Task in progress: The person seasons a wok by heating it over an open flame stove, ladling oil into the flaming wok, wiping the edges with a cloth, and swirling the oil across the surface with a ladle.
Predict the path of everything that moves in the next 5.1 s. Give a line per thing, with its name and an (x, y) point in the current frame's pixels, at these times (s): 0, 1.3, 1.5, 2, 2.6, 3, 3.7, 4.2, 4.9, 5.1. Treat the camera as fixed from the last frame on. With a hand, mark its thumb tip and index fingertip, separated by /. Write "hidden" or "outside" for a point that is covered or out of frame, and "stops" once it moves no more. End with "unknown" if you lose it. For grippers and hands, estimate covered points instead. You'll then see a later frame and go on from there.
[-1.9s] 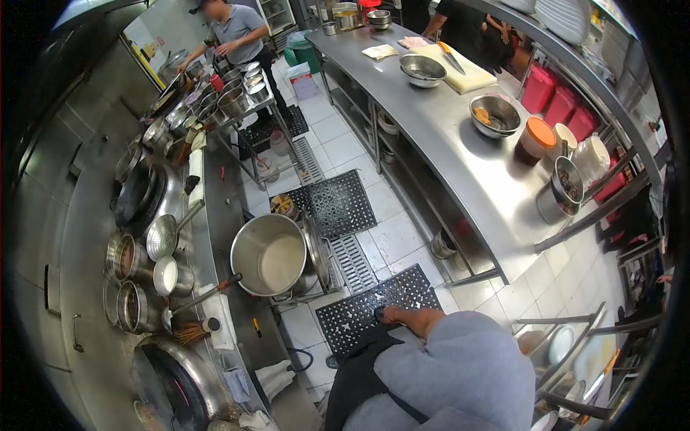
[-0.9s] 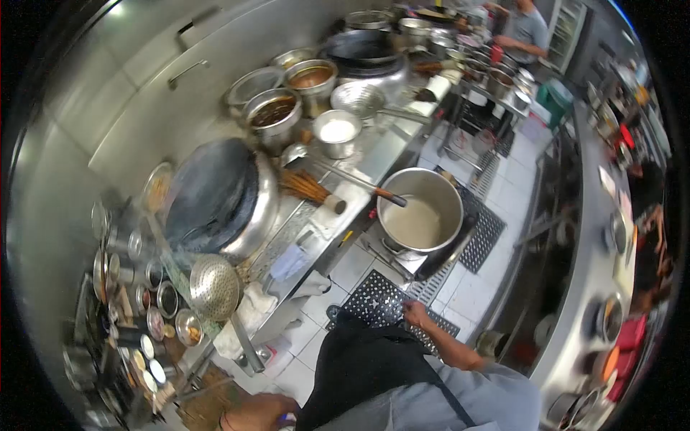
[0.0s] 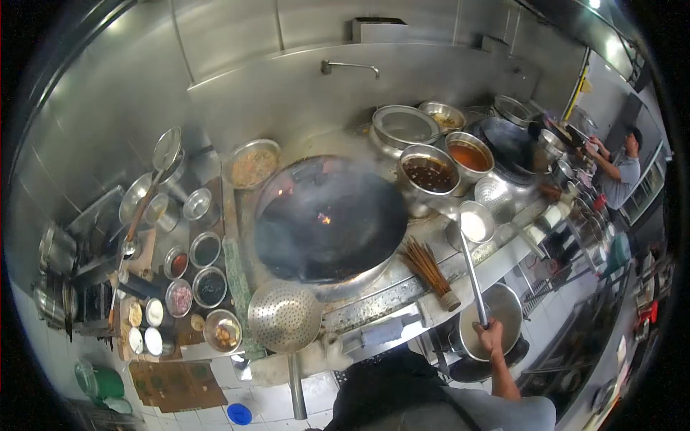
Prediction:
long-handled steel ladle: (467, 256) (406, 103) (416, 109) (397, 87) (412, 121) (393, 103) (417, 116) (375, 105) (414, 122) (405, 113)
left hand: (314, 427)/(312, 421) (300, 254)/(291, 254) (297, 229)/(289, 229) (294, 230)/(286, 232) (290, 233)/(285, 235) (295, 342)/(293, 344) outside unknown
right hand: (475, 324)/(481, 329) (414, 116)/(413, 121) (421, 126)/(421, 129) (410, 83)/(412, 85) (418, 112)/(420, 112) (408, 104)/(409, 105) (426, 107)/(428, 107) (397, 104)/(398, 107) (423, 111)/(424, 113) (423, 102)/(424, 105)

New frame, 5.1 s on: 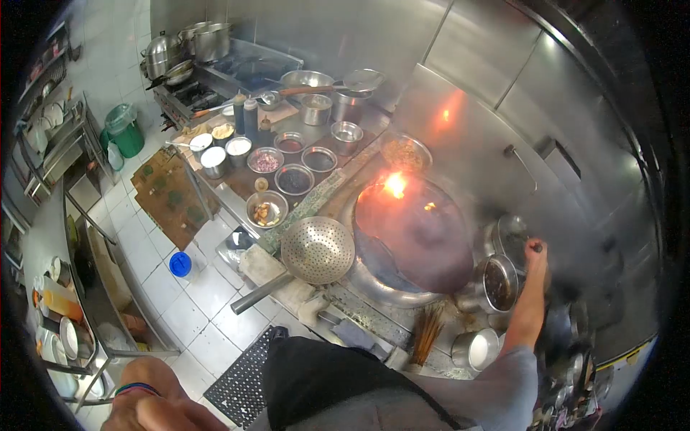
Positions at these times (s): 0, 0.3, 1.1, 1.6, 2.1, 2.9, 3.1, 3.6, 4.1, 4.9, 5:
long-handled steel ladle: (523, 236) (515, 213) (524, 263) (529, 274) (537, 284) (542, 290) (541, 287) (541, 284) (541, 277) (542, 265) (541, 261)
bamboo wok brush: (426, 338) (426, 338) (426, 338) (428, 339) (437, 332) (468, 362) (485, 366) (434, 333) (418, 323) (459, 342) (455, 352)
right hand: (541, 238)/(540, 242) (533, 224)/(531, 225) (528, 270)/(528, 272) (529, 289)/(526, 290) (529, 308)/(527, 310) (531, 315)/(530, 310) (531, 311)/(529, 306) (531, 308)/(528, 305) (531, 301)/(528, 298) (532, 292)/(529, 290) (532, 289)/(528, 287)

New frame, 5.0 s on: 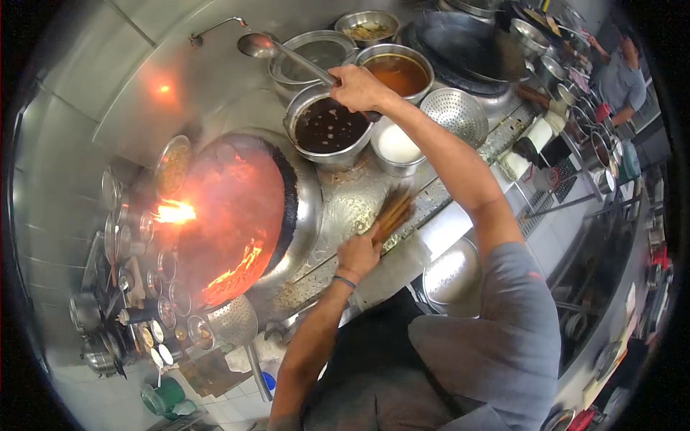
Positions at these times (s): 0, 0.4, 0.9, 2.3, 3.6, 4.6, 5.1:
long-handled steel ladle: (302, 61) (306, 54) (327, 53) (473, 247) (451, 301) (438, 294) (430, 268)
bamboo wok brush: (388, 219) (284, 305) (286, 321) (286, 349) (340, 233) (346, 263) (314, 316)
left hand: (377, 247)/(373, 225) (289, 330)/(279, 315) (294, 347)/(279, 329) (277, 363)/(269, 344) (338, 255)/(333, 239) (335, 285)/(329, 264) (290, 338)/(286, 323)
right hand: (340, 90)/(338, 91) (337, 83)/(338, 82) (343, 54)/(346, 57) (485, 277)/(483, 289) (441, 340)/(441, 322) (438, 343)/(442, 320) (436, 331)/(445, 311)

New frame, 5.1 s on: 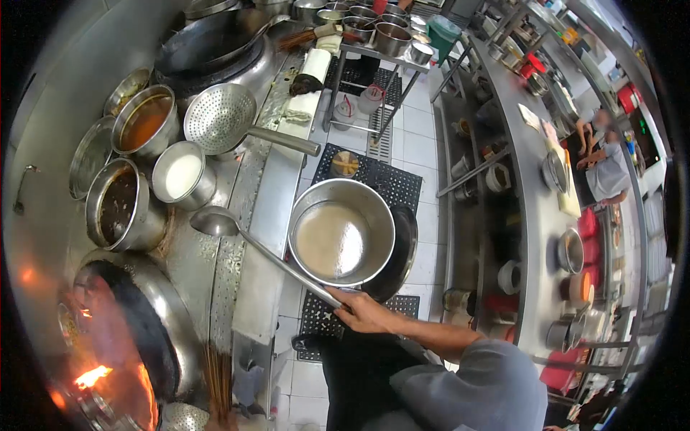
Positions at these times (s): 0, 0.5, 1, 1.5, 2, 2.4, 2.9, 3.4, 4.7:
long-handled steel ladle: (275, 261) (266, 242) (267, 242) (266, 243) (263, 248) (265, 255) (266, 263) (267, 264) (259, 285)
bamboo wok brush: (219, 384) (193, 342) (217, 344) (191, 343) (213, 368) (205, 382) (208, 382) (214, 372) (208, 303)
left hand: (232, 414)/(220, 404) (216, 389)/(188, 377) (225, 369)/(204, 350) (212, 387)/(184, 366) (220, 395)/(206, 375) (215, 403)/(198, 387) (220, 408)/(202, 391) (204, 381)/(190, 367) (230, 370)/(209, 345)
right hand: (339, 310)/(329, 285) (337, 290)/(322, 265) (340, 284)/(325, 264) (343, 279)/(328, 262) (339, 290)/(324, 272) (335, 299)/(320, 282) (340, 309)/(327, 288) (346, 312)/(329, 292) (344, 327)/(340, 309)

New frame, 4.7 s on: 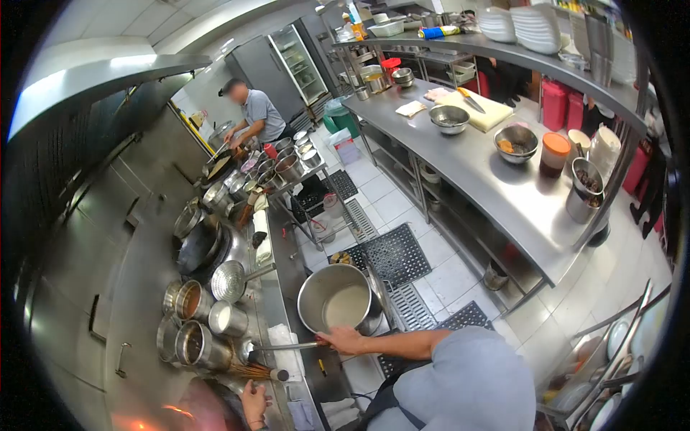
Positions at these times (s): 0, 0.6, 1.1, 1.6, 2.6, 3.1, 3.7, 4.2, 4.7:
left hand: (262, 387)/(251, 380) (364, 372)/(358, 370) (408, 286)/(391, 284) (392, 337)/(385, 338) outside outside outside outside outside
right hand: (333, 345)/(319, 334) (407, 352)/(406, 348) (404, 305)/(403, 310) (403, 328)/(400, 349) (366, 414)/(365, 418) (331, 413)/(333, 417) outside outside outside

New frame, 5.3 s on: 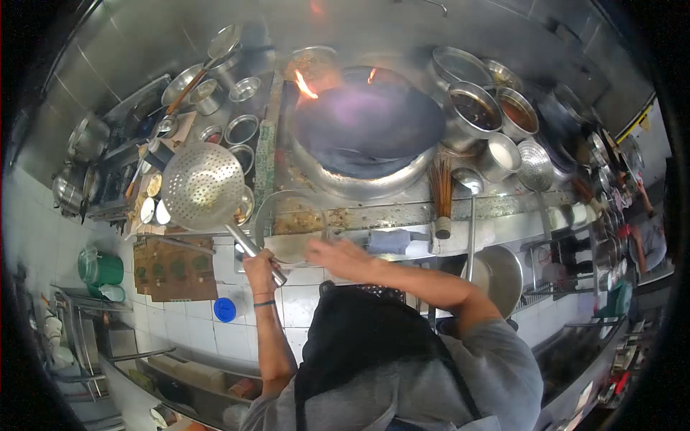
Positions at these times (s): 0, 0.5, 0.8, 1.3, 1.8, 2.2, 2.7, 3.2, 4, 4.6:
bamboo wok brush: (441, 196) (440, 191) (444, 197) (369, 209) (294, 179) (284, 185) (291, 188) (286, 192) (288, 217) (288, 218)
large perforated steel skimmer: (206, 192) (168, 249) (165, 266) (163, 265) (160, 268) (158, 271) (163, 275) (163, 266) (170, 257) (174, 257)
metal ring stand: (291, 227) (262, 270) (253, 284) (244, 285) (242, 287) (246, 295) (251, 302) (256, 297) (264, 296) (269, 298)
left hand: (268, 253)/(260, 248) (247, 299)/(240, 295) (243, 311)/(237, 308) (239, 311)/(233, 308) (237, 314)/(232, 312) (238, 320)/(233, 319) (243, 327)/(238, 324) (243, 322)/(236, 318) (247, 322)/(241, 317) (250, 322)/(245, 318)
right hand: (327, 261)/(317, 254) (423, 219)/(440, 191) (430, 225)/(445, 201) (350, 203)/(356, 214) (286, 187)/(290, 192) (290, 204)/(294, 200) (297, 201)/(306, 195) (300, 200)/(299, 191) (304, 223)/(302, 217) (303, 219)/(301, 213)

